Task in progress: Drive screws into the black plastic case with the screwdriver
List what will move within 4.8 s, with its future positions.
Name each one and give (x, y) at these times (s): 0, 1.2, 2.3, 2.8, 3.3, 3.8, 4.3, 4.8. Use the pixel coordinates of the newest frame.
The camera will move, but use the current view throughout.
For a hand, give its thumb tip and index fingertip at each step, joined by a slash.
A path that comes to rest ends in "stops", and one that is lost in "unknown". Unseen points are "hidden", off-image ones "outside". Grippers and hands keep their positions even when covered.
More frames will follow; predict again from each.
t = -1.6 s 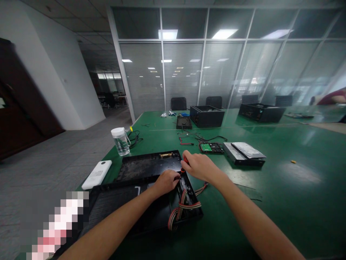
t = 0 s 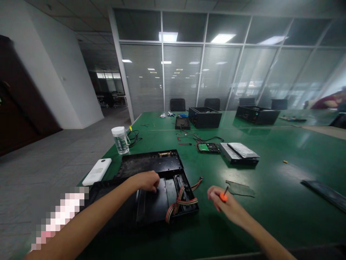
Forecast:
orange-handled screwdriver: (224, 196) hidden (201, 168) (202, 167) (203, 164) (205, 168) (196, 167) (193, 168)
black plastic case panel with small circuit board: (149, 162) (143, 180) (145, 198) stops
left hand: (154, 192)/(155, 190) (150, 206)/(149, 206) (180, 183)/(185, 178) (181, 179)/(182, 181) (180, 178)/(181, 180) (179, 179)/(180, 175) stops
right hand: (211, 195)/(211, 203) (191, 189)/(187, 187) (201, 167)/(197, 166) (199, 166)/(196, 166) (200, 163)/(200, 165) (210, 155)/(209, 158) (201, 162)/(201, 164) (198, 163)/(199, 164)

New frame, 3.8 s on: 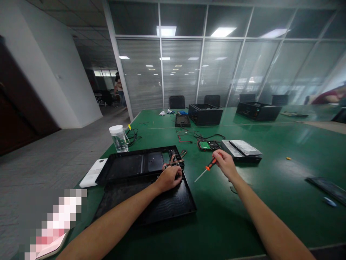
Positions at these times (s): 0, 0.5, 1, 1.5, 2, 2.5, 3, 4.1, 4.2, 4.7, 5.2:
orange-handled screwdriver: (208, 168) (198, 167) (196, 168) (191, 166) (186, 163) (184, 167) (185, 166) (209, 154) (213, 143) (195, 233) (207, 233)
black plastic case panel with small circuit board: (145, 199) (145, 199) (145, 199) (145, 199) (145, 199) (145, 199) (145, 199) (145, 199) (145, 199) (147, 201) (155, 207)
left hand: (180, 179)/(182, 175) (181, 179)/(182, 173) (181, 179)/(182, 173) (181, 179)/(184, 172) (182, 178)/(183, 176) (181, 179)/(184, 175) (181, 179)/(183, 175) (183, 180)/(184, 182) (183, 187)/(183, 190) (164, 167)/(163, 161) (154, 176)/(154, 174)
right hand: (213, 154)/(212, 157) (203, 161)/(204, 163) (200, 162)/(201, 164) (192, 158)/(194, 160) (182, 156)/(188, 157) (181, 158)/(188, 156) (183, 157)/(190, 156) (219, 150)/(215, 155) (219, 151)/(215, 153) (202, 225)/(192, 215) (211, 223)/(208, 224)

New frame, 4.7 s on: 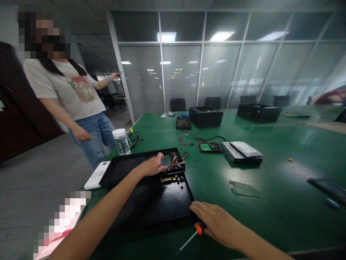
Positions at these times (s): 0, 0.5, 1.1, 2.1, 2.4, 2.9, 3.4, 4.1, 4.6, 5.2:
orange-handled screwdriver: (196, 233) (207, 233) hidden (198, 171) (193, 173) (201, 168) (204, 161) (201, 156) (198, 168) (193, 169)
black plastic case panel with ribbon cable: (143, 165) (142, 168) (144, 200) stops
black plastic case panel with small circuit board: (150, 202) (157, 208) hidden (153, 163) stops
left hand: (166, 169)/(164, 163) (156, 178)/(155, 176) (157, 230)/(159, 230) (162, 185)/(163, 182) (161, 183)/(161, 186) (183, 176)/(187, 176) (182, 176)/(187, 175) (184, 176)/(186, 177) stops
right hand: (203, 225)/(193, 215) (212, 223)/(208, 224) unknown

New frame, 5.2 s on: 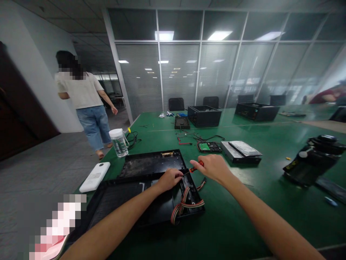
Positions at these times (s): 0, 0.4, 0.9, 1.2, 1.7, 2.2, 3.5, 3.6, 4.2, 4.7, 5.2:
orange-handled screwdriver: (192, 170) (183, 165) (183, 166) (184, 165) (207, 161) (217, 168) hidden hidden (203, 173) (202, 173) (205, 171)
black plastic case panel with ribbon cable: (141, 203) (141, 203) (141, 203) (141, 203) (141, 203) (141, 203) (144, 158) (144, 159) (145, 169) stops
black plastic case panel with small circuit board: (151, 162) (151, 162) (151, 162) (151, 162) (151, 162) (151, 162) (136, 187) (139, 201) (147, 206) (148, 210) (148, 210)
left hand: (181, 178)/(184, 178) (181, 179)/(183, 179) (181, 179)/(183, 179) (181, 179)/(183, 179) (181, 177)/(184, 178) (162, 192)/(159, 187) (155, 220)/(152, 216) (155, 237)/(153, 233) (170, 236)/(165, 224) (186, 190)/(187, 188) (184, 184)/(186, 185)
right hand: (194, 162)/(200, 165) (178, 156)/(186, 156) (180, 155)/(187, 155) (182, 158)/(187, 157) (217, 155)/(211, 159) (204, 166)/(206, 173) (189, 182)/(184, 177) unknown

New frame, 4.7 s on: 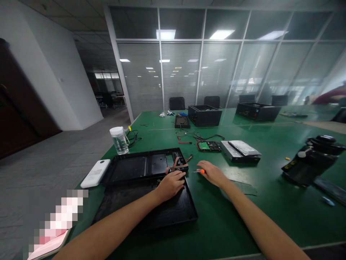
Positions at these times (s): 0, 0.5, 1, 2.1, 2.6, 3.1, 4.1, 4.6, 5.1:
orange-handled screwdriver: (201, 171) (203, 169) (203, 153) (197, 170) (189, 171) (183, 169) (184, 169) (186, 167) (213, 146)
left hand: (184, 187)/(185, 185) (182, 181)/(185, 182) (182, 183)/(184, 186) (181, 183)/(184, 175) (181, 183)/(183, 176) (181, 183)/(183, 178) (181, 183)/(183, 178) (181, 183)/(183, 179) (185, 192)/(188, 184)
right hand: (201, 171)/(196, 167) (199, 170)/(196, 166) (206, 161)/(207, 158) (204, 163)/(203, 165) (188, 164)/(194, 163) (183, 161)/(187, 164) (182, 160)/(189, 162) (184, 163)/(187, 164) (220, 153)/(214, 155)

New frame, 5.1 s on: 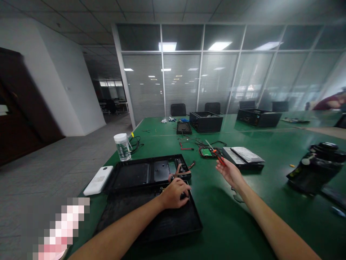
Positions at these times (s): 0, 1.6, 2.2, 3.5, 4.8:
orange-handled screwdriver: (216, 153) hidden (203, 174) (194, 180) (206, 170)
black plastic case panel with ribbon cable: (149, 173) (145, 212) (144, 207) stops
black plastic case panel with small circuit board: (150, 215) hidden (159, 167) stops
left hand: (188, 201)/(192, 192) (160, 244)/(161, 238) (161, 238)/(160, 227) (166, 182)/(165, 185) (182, 184)/(184, 185)

